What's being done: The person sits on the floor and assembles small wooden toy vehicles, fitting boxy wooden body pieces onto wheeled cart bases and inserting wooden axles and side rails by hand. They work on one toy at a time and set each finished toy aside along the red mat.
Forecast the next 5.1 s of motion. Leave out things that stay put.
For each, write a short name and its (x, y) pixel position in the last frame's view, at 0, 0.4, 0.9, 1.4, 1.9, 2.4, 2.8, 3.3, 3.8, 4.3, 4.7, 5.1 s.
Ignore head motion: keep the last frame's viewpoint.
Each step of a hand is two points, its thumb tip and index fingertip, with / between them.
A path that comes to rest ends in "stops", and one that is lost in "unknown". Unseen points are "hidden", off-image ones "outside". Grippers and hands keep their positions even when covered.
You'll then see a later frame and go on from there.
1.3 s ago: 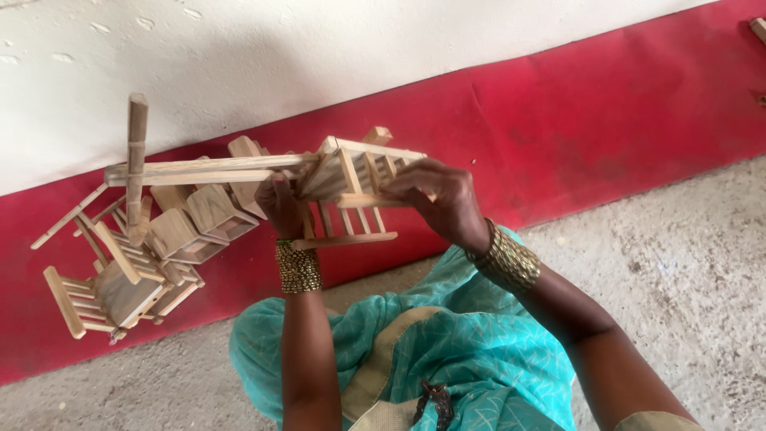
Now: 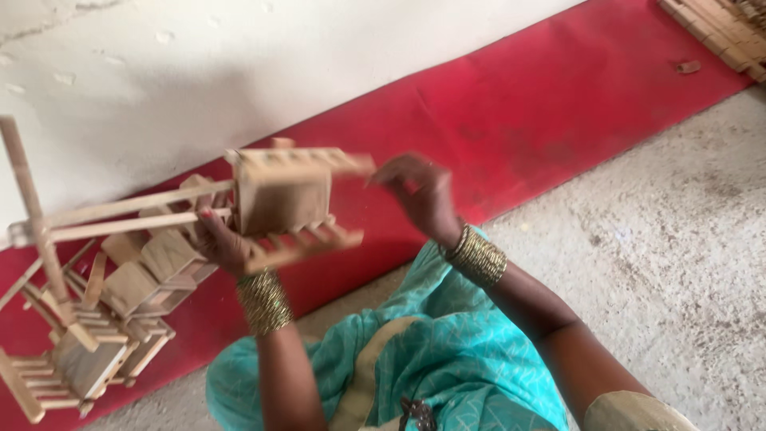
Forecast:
wooden toy cart with side rails and T-shaped yoke: (273, 204) (310, 204) (317, 200) (320, 203) (324, 207) (327, 218) (338, 222) (347, 221) (346, 223) (355, 219) (356, 205) (362, 203)
left hand: (209, 214)/(212, 199) (274, 205)/(290, 214) (298, 217)/(293, 206) (295, 224)/(288, 212) (326, 206)/(300, 204) (288, 224)/(309, 211) (304, 259)/(292, 223) (320, 270)/(305, 238) (325, 269)/(311, 239) (318, 217)/(341, 193) (310, 153)/(324, 136) (334, 134)/(351, 125)
right hand: (381, 182)/(377, 181) (354, 206)/(348, 203) (339, 204)/(332, 206) (357, 176)/(351, 177) (338, 212)/(331, 211) (330, 233)/(322, 228) (338, 218)/(331, 213) (331, 230)/(327, 229) (335, 222)/(332, 226) (367, 187)/(364, 182) (383, 158)/(383, 156) (360, 172)/(351, 168)

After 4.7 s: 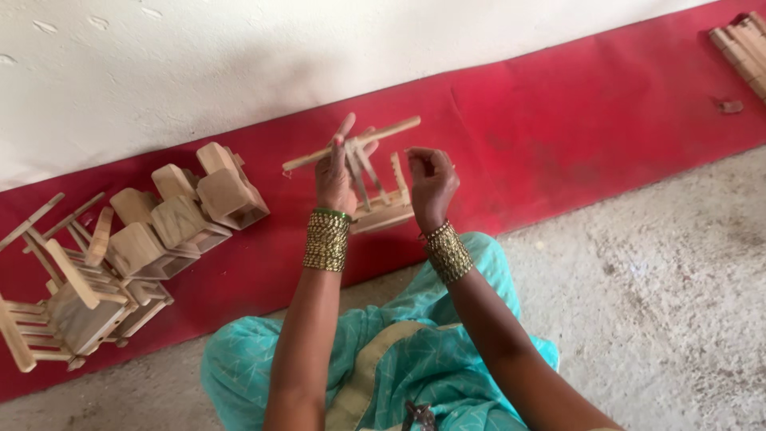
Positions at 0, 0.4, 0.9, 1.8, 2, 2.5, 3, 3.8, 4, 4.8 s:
wooden toy cart with side rails and T-shaped yoke: (376, 198) (377, 197) (347, 217) (332, 221) (343, 208) (221, 197) (170, 210) stops
left hand: (338, 138)/(353, 122) (365, 121)/(383, 115) (294, 131)/(314, 121) (226, 126)/(227, 105) (205, 188)/(212, 178) (202, 251)/(210, 238) (191, 250)/(212, 228) (244, 214)/(255, 207) (242, 213)/(252, 213) (211, 220)/(226, 215)
right hand: (412, 154)/(412, 152) (385, 164)/(377, 159) (432, 192)/(424, 194) (396, 203)/(416, 209) (390, 200)/(404, 206) (278, 179)/(284, 180) (207, 178)/(243, 185) (249, 225)/(268, 222) (259, 200)/(270, 202) (235, 202)/(245, 187)

